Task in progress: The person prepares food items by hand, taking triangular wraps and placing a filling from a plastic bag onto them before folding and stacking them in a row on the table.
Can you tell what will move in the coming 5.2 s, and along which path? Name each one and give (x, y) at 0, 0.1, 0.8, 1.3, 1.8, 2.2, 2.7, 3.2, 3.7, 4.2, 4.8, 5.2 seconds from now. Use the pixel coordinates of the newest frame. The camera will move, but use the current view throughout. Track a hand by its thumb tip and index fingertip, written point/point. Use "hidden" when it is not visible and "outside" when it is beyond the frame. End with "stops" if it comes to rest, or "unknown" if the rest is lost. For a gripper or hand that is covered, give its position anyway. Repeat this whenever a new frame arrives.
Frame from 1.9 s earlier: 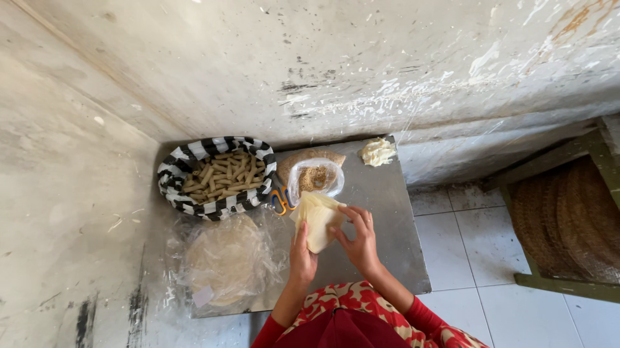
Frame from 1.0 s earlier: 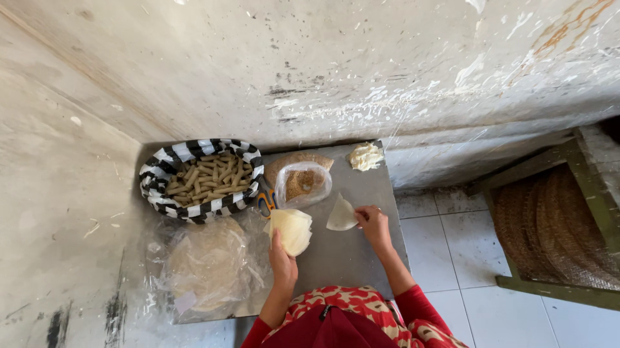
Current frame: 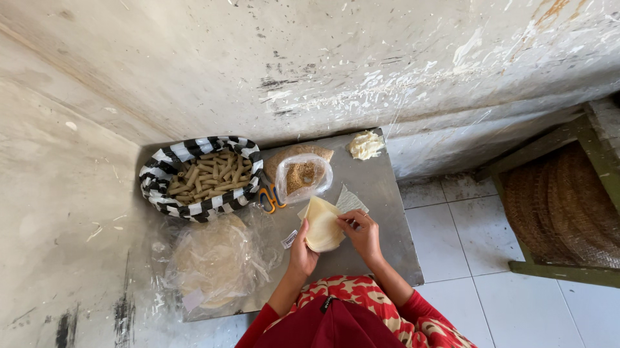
stack of triangular wraps: (323, 225) (324, 228) (322, 224) (321, 225) (307, 228) (308, 227) (313, 224) (319, 229) (303, 234) (307, 238) (315, 238) (302, 233)
thin triangular wrap: (325, 221) (326, 223) (324, 219) (335, 215) (347, 214) (347, 216) (348, 207) stops
thin triangular wrap: hidden hidden hidden hidden hidden hidden hidden (324, 225) (349, 225) (350, 228) (351, 216) (351, 216)
thin triangular wrap: hidden hidden hidden hidden hidden hidden hidden hidden hidden hidden (326, 238) (351, 238)
left hand: (304, 221)/(318, 215) (305, 222)/(319, 218) (304, 219)/(318, 215) (315, 228)/(317, 221) (299, 229)/(300, 222) (300, 229)/(301, 220) (305, 228)/(306, 220) (302, 231)/(311, 222) (287, 234)/(292, 224) (290, 239)/(295, 228) (300, 239)/(305, 228) (289, 232)/(293, 223)
right hand: (338, 221)/(341, 217) (342, 219)/(343, 215) (340, 217)/(341, 212) (352, 213)/(350, 208) (361, 217)/(360, 211) (361, 220)/(362, 213) (359, 220)/(364, 209) (346, 225)/(345, 221) (369, 231)/(370, 228) (370, 232)/(370, 229) (347, 241)/(348, 240) (371, 240)/(374, 236)

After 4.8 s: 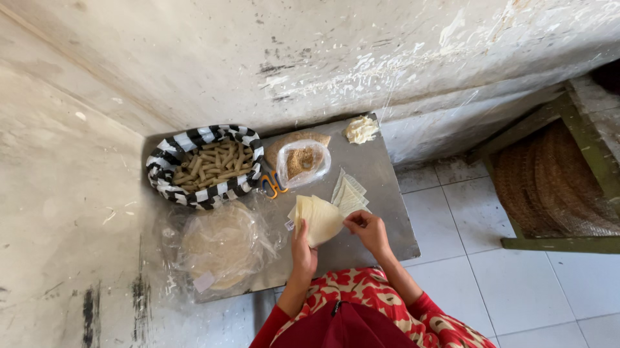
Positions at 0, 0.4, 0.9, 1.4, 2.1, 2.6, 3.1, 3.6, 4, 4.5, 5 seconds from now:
stack of triangular wraps: (316, 219) (303, 217) (310, 215) (323, 215) (313, 221) (316, 227) (323, 225) (298, 222) (211, 232) (212, 235) (210, 246)
thin triangular wrap: (326, 218) (351, 218) (355, 220) (351, 214) stops
thin triangular wrap: hidden hidden hidden (324, 214) (355, 228) stops
thin triangular wrap: hidden hidden hidden hidden hidden hidden (322, 223) (352, 236) (353, 239) (351, 240) (356, 249)
left hand: (302, 220)/(306, 211) (291, 216)/(293, 209) (297, 213)/(301, 206) (303, 215)/(314, 208) (305, 221)/(304, 214) (307, 225)/(308, 218) (310, 222)/(315, 215) (285, 231)/(282, 221) (201, 234)/(193, 227) (204, 235)/(183, 231) (306, 245)/(308, 238)
right hand: (346, 222)/(347, 220) (369, 220)/(371, 217) (374, 222)/(376, 219) (339, 223)/(341, 222) (372, 232)/(374, 230) (369, 234)/(376, 231) (340, 235)/(344, 232) (371, 239)/(373, 238) (372, 244)/(373, 242) (368, 244)/(373, 238) (368, 243)/(374, 234)

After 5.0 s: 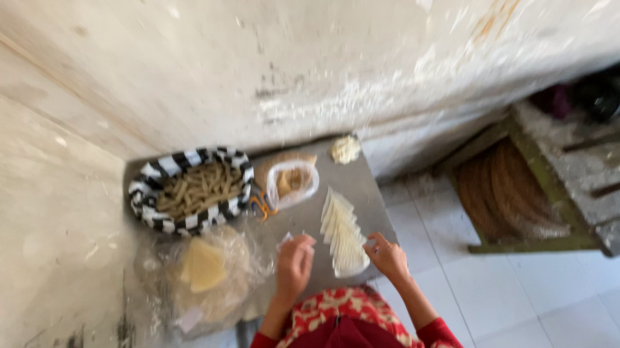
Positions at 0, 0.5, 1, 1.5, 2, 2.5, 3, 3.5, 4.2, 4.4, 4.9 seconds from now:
left hand: (308, 250)/(309, 244) (354, 278)/(357, 257) (351, 274)/(358, 251) (355, 282)/(360, 254) (356, 283)/(357, 258) (356, 284)/(356, 259) (352, 284)/(355, 260) (348, 264)/(344, 243) (347, 262)/(346, 241) (345, 261)/(346, 247) (347, 262)/(347, 248)
right hand: (365, 245)/(371, 235) (366, 171)/(362, 156) (379, 154)/(361, 133) (390, 159)/(384, 133) (375, 239)/(352, 234) (376, 240)/(352, 224) (381, 225)/(351, 225) (381, 223)/(346, 230) (375, 212)/(343, 218) (372, 205)/(341, 212) (367, 196)/(339, 204)

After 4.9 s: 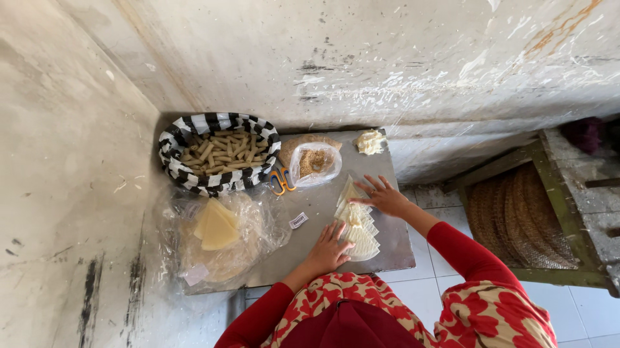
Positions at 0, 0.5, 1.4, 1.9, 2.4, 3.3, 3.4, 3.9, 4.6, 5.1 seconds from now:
left hand: (349, 258)/(351, 244) (349, 258)/(351, 245) (343, 214)/(339, 202) (342, 215)/(338, 201) (353, 236)/(337, 202) stops
right hand: (378, 198)/(349, 200) (383, 194)/(357, 180) (382, 201)/(360, 184) (384, 212)/(357, 201) (384, 236)/(353, 224) (380, 197)/(348, 194) (378, 193)/(347, 190) (376, 179)/(347, 171) (386, 216)/(353, 216) (378, 182)/(346, 179)

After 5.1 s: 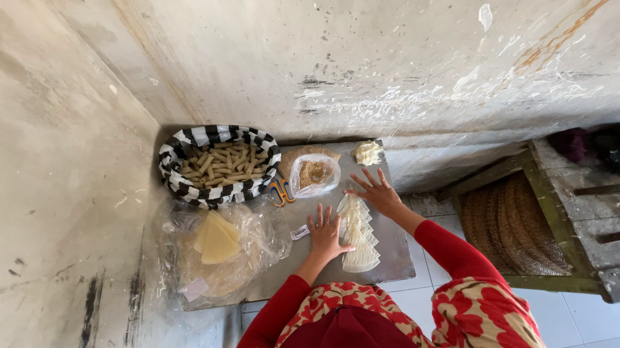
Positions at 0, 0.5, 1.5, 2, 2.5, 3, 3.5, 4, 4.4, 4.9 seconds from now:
right hand: (377, 193)/(345, 191) (378, 197)/(350, 185) (361, 205)/(352, 190) (364, 199)/(357, 201) (384, 227)/(353, 216) (383, 210)/(356, 194) (376, 203)/(345, 194) (363, 209)/(337, 194) (371, 204)/(349, 186) (382, 245)/(353, 229)

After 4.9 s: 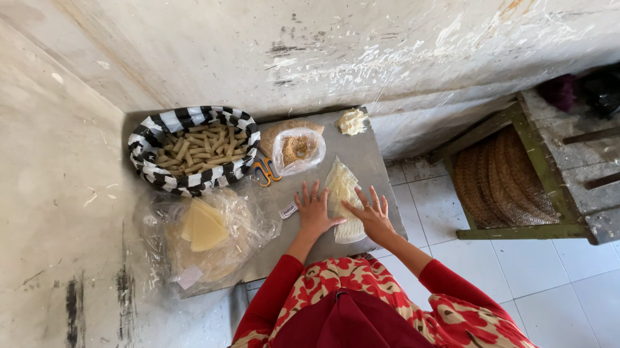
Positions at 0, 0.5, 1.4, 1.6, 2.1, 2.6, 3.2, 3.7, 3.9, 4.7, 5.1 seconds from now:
thin triangular wrap: (350, 228) (350, 228) (350, 228) (350, 228) (350, 228) (350, 228) (350, 228) (350, 228) (350, 228) (349, 228) (318, 249)
left hand: (344, 221)/(325, 189) (344, 222)/(325, 190) (343, 224)/(325, 191) (342, 222)/(323, 190) (342, 219)/(323, 189) (341, 220)/(324, 190) (343, 223)/(323, 191) (342, 223)/(323, 193) (343, 223)/(327, 200) (339, 238)/(329, 240) (308, 252)/(303, 252)
right hand: (373, 217)/(343, 204) (381, 224)/(347, 216) (393, 226)/(366, 228) (382, 213)/(370, 201) (364, 233)/(354, 225) (367, 260)/(365, 240) (373, 254)/(358, 225) (384, 272)/(368, 252) (378, 246)/(369, 237) (367, 226)/(369, 221) (369, 220)/(367, 216)

